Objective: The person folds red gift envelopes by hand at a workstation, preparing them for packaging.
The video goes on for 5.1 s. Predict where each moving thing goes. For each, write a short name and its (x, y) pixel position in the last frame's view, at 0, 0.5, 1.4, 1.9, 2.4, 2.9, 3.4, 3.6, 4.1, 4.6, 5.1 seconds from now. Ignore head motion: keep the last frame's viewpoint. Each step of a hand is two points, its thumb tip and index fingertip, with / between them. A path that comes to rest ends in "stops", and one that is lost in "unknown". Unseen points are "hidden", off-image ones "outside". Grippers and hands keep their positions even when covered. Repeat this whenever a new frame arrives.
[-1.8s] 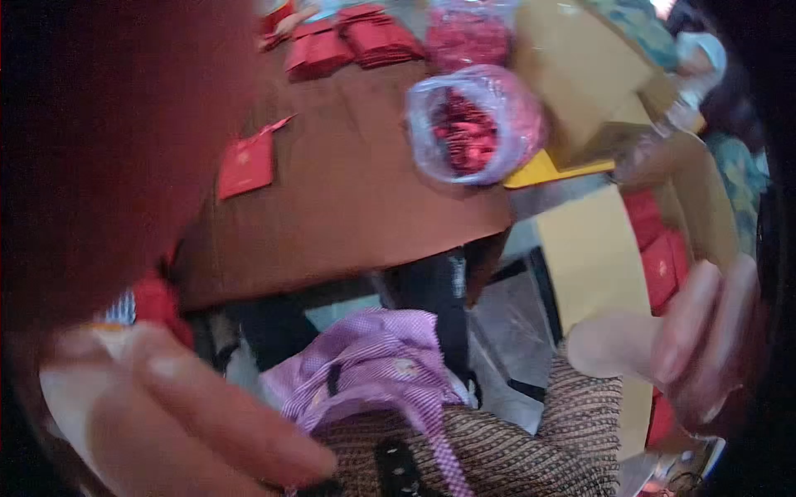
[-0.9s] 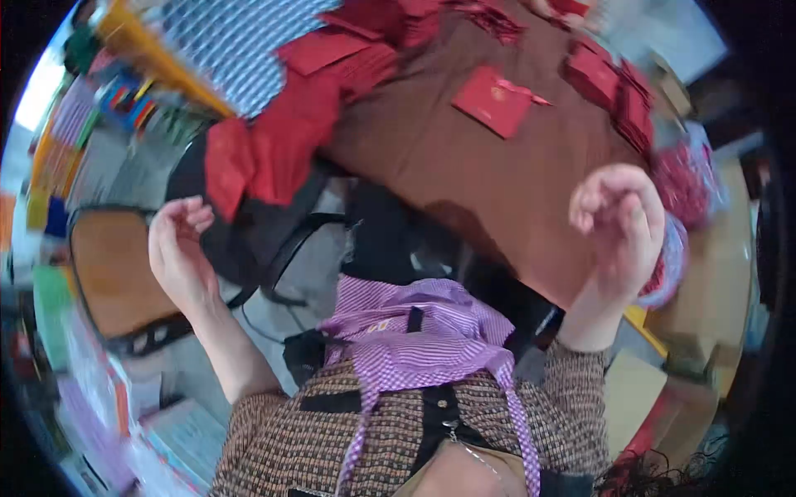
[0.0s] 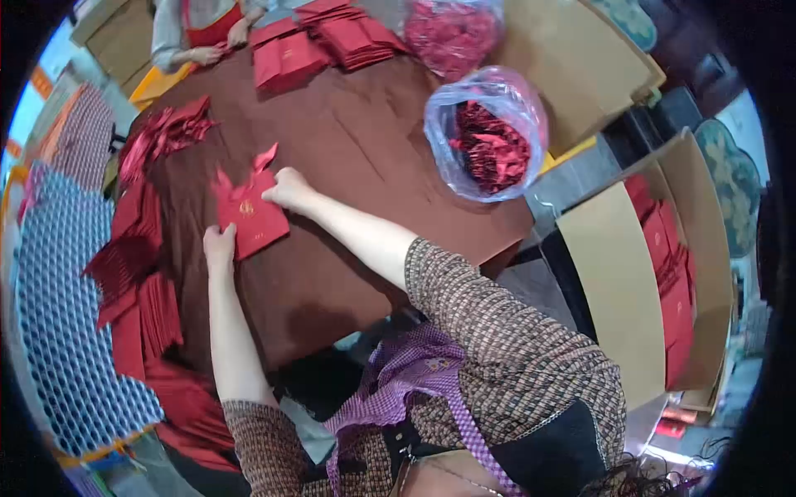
red paper gift bag with ribbon handles: (252, 214) (348, 179) (396, 271) (384, 178) (406, 127) (417, 118) (412, 126) stops
red paper gift bag with gold logo: hidden hidden hidden hidden hidden hidden hidden (199, 466) (207, 456) outside (290, 327)
left hand: (232, 222)/(222, 227) (314, 182)/(316, 171) (364, 280)/(357, 264) (355, 181)/(347, 169) (387, 120)/(387, 116) (406, 125)/(373, 108) (212, 401)/(204, 397) (209, 480)/(206, 484) (228, 455)/(220, 472) outside/(222, 492) (314, 367)/(321, 344)
right hand: (267, 197)/(275, 193) (363, 147)/(354, 136) (512, 188)/(549, 156) (455, 226)/(453, 201) (459, 196)/(466, 168) (466, 193)/(468, 175) (436, 229)/(423, 225) (391, 266)/(377, 264) (383, 289)/(371, 289) (387, 288)/(374, 288) (336, 333)/(322, 326)

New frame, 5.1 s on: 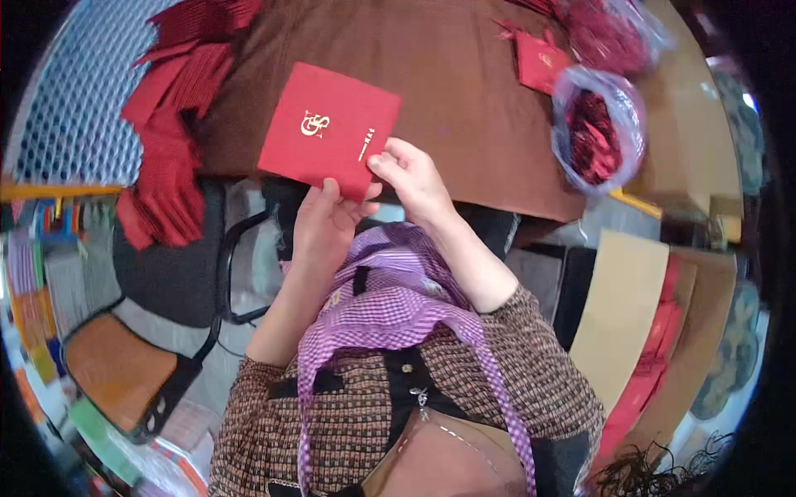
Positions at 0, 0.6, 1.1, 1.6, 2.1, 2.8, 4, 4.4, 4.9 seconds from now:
red paper gift bag with gold logo: (330, 130) (405, 136) (437, 156) (446, 174) (448, 183) (461, 161) (466, 179) (462, 179) (459, 209)
left hand: (327, 176)/(348, 162) (335, 126)/(329, 113) (419, 216)/(399, 157) (385, 162)/(400, 156) (406, 168)/(418, 148) (423, 158)/(439, 130) (454, 160)/(457, 139) (439, 164)/(444, 150) (448, 165)/(452, 161)
right hand: (372, 157)/(360, 148) (466, 147)/(457, 128) (471, 176)/(461, 165) (482, 195)/(475, 187) (520, 157)/(525, 135) (522, 148)/(523, 138) (504, 127)/(501, 116) (496, 160)/(496, 142) (495, 149)/(491, 131)

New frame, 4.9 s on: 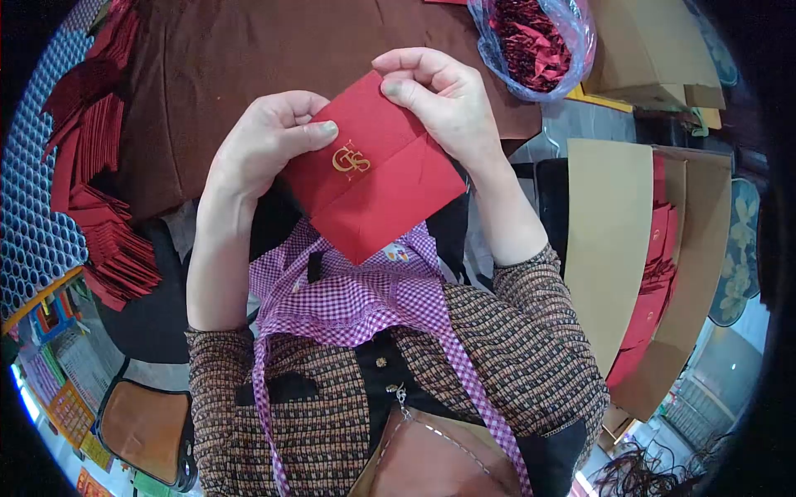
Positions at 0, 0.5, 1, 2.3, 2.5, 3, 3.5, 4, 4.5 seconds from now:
red paper gift bag with gold logo: (371, 169) (355, 155) (338, 147) (335, 147) (331, 147) (326, 157) (324, 151) (330, 123) (333, 116)
red satin ribbon: hidden hidden hidden (444, 14) (344, 77) (328, 106) (328, 105) (335, 116) (340, 108)
left hand: (332, 127)/(340, 118) (324, 120)/(330, 114) (307, 116)/(314, 111) (302, 115)/(307, 109) (297, 117)/(303, 112) (306, 125)/(314, 113) (315, 123)/(317, 112) (318, 130)/(319, 117) (320, 147)/(322, 126)
right hand: (386, 85)/(376, 65) (411, 78)/(404, 63) (530, 25)/(528, 15) (332, 55)/(342, 45) (352, 88)/(348, 70) (341, 109)/(345, 105) (340, 111)/(346, 108) (343, 124)/(352, 121) (353, 128)/(355, 127)

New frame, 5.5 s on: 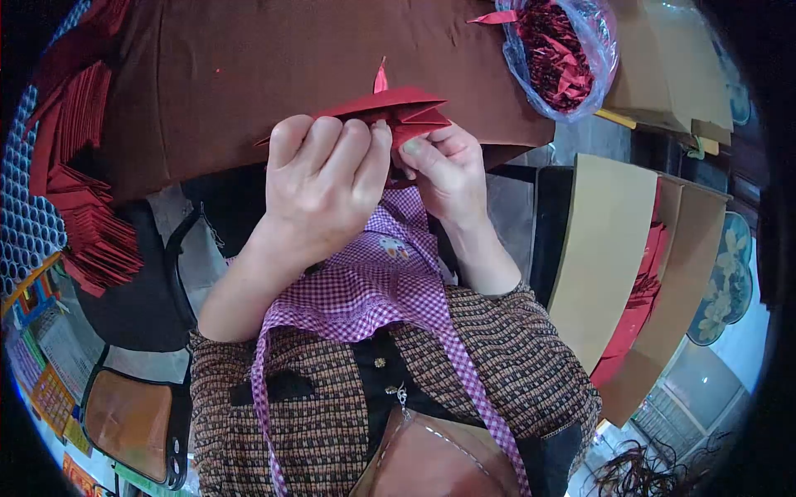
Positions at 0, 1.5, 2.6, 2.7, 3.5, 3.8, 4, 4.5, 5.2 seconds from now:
red paper gift bag with gold logo: (379, 118) (365, 129) (355, 136) (360, 135) (292, 108) (278, 110) (290, 110) (300, 120) (319, 108)
red satin ribbon: (382, 82) (372, 105) (358, 89) (363, 78) (360, 60) (364, 45) (379, 47) (357, 104) (374, 65)
left hand: (368, 157)/(373, 127) (355, 119)/(361, 113) (341, 84)/(337, 89) (344, 85)/(342, 81) (232, 108)/(234, 113) (216, 108)/(226, 107) (229, 109)/(239, 103) (243, 123)/(247, 108) (288, 113)/(286, 95)
right hand: (407, 143)/(395, 132) (384, 108)/(391, 84) (380, 101)/(390, 78) (382, 92)/(391, 71) (421, 75)/(415, 50) (476, 63)/(467, 50) (520, 74)/(499, 59) (424, 143)/(412, 124) (306, 105)/(316, 104)

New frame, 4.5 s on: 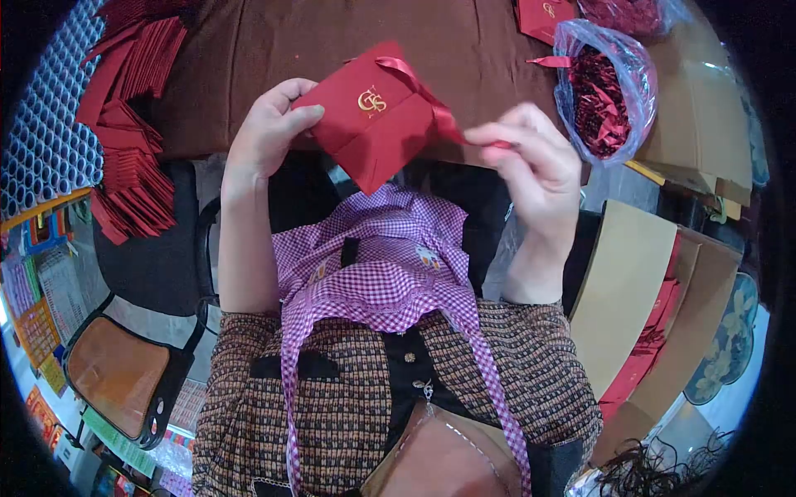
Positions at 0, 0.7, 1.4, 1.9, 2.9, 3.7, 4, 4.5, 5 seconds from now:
red paper gift bag with gold logo: (372, 118) (395, 110) (398, 89) (409, 91) (425, 93) (430, 109) (434, 108) (431, 100) (439, 106)
red satin ribbon: (438, 112) (451, 83) (450, 82) (458, 88) (457, 91) (468, 101) (471, 102) (471, 99) (481, 109)
left hand: (320, 107)/(325, 95) (367, 107)/(368, 92) (371, 111)/(365, 99) (373, 115)/(373, 109) (375, 105)/(374, 98) (377, 108)/(375, 98) (380, 108)/(378, 99) (383, 108)/(382, 95) (399, 121)/(399, 108)
right hand: (487, 156)/(480, 138) (386, 104)/(394, 106) (390, 112)/(399, 116) (395, 114)/(397, 121) (394, 107)/(399, 110) (400, 109)/(411, 114) (399, 113)/(412, 122) (406, 114)/(413, 115) (422, 124)/(423, 123)

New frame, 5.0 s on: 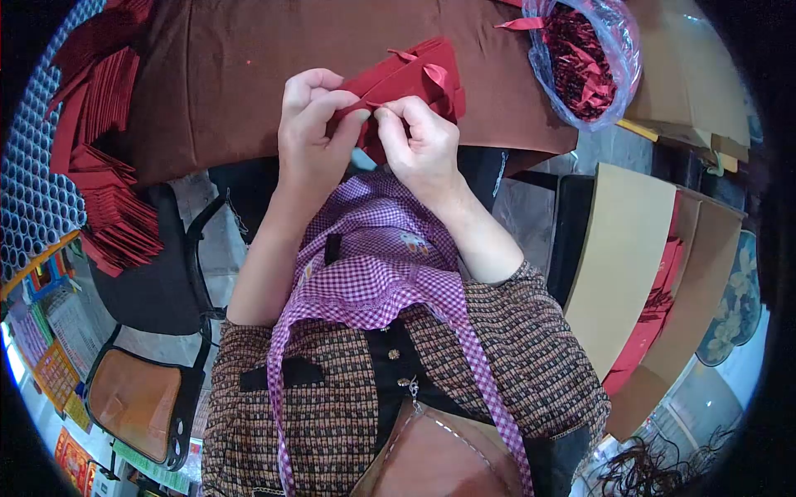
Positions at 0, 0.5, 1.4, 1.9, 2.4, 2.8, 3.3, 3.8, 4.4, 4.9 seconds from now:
red paper gift bag with gold logo: (398, 89) (406, 94) (451, 122) (444, 105) (452, 107) (456, 109) (456, 108) (447, 109) (440, 121) (457, 99)
red satin ribbon: (445, 86) (449, 96) (498, 136) (494, 114) (490, 113) (493, 117) (491, 111) (486, 111) (481, 118) (482, 98)
left hand: (357, 113)/(353, 100) (361, 128)/(364, 119) (383, 142)/(400, 128) (389, 134)/(402, 121) (392, 113)/(405, 96) (396, 128)/(406, 112) (401, 130)/(404, 120) (401, 127)/(400, 123) (397, 110)/(400, 107) (387, 145)/(391, 113)
right hand: (383, 112)/(384, 111) (380, 127)/(384, 133) (414, 147)/(410, 145) (422, 121)/(440, 112) (416, 137)/(428, 123) (413, 140)/(428, 129) (430, 141)/(438, 132) (431, 141)/(435, 131) (429, 150)/(430, 141) (427, 131)/(431, 121)

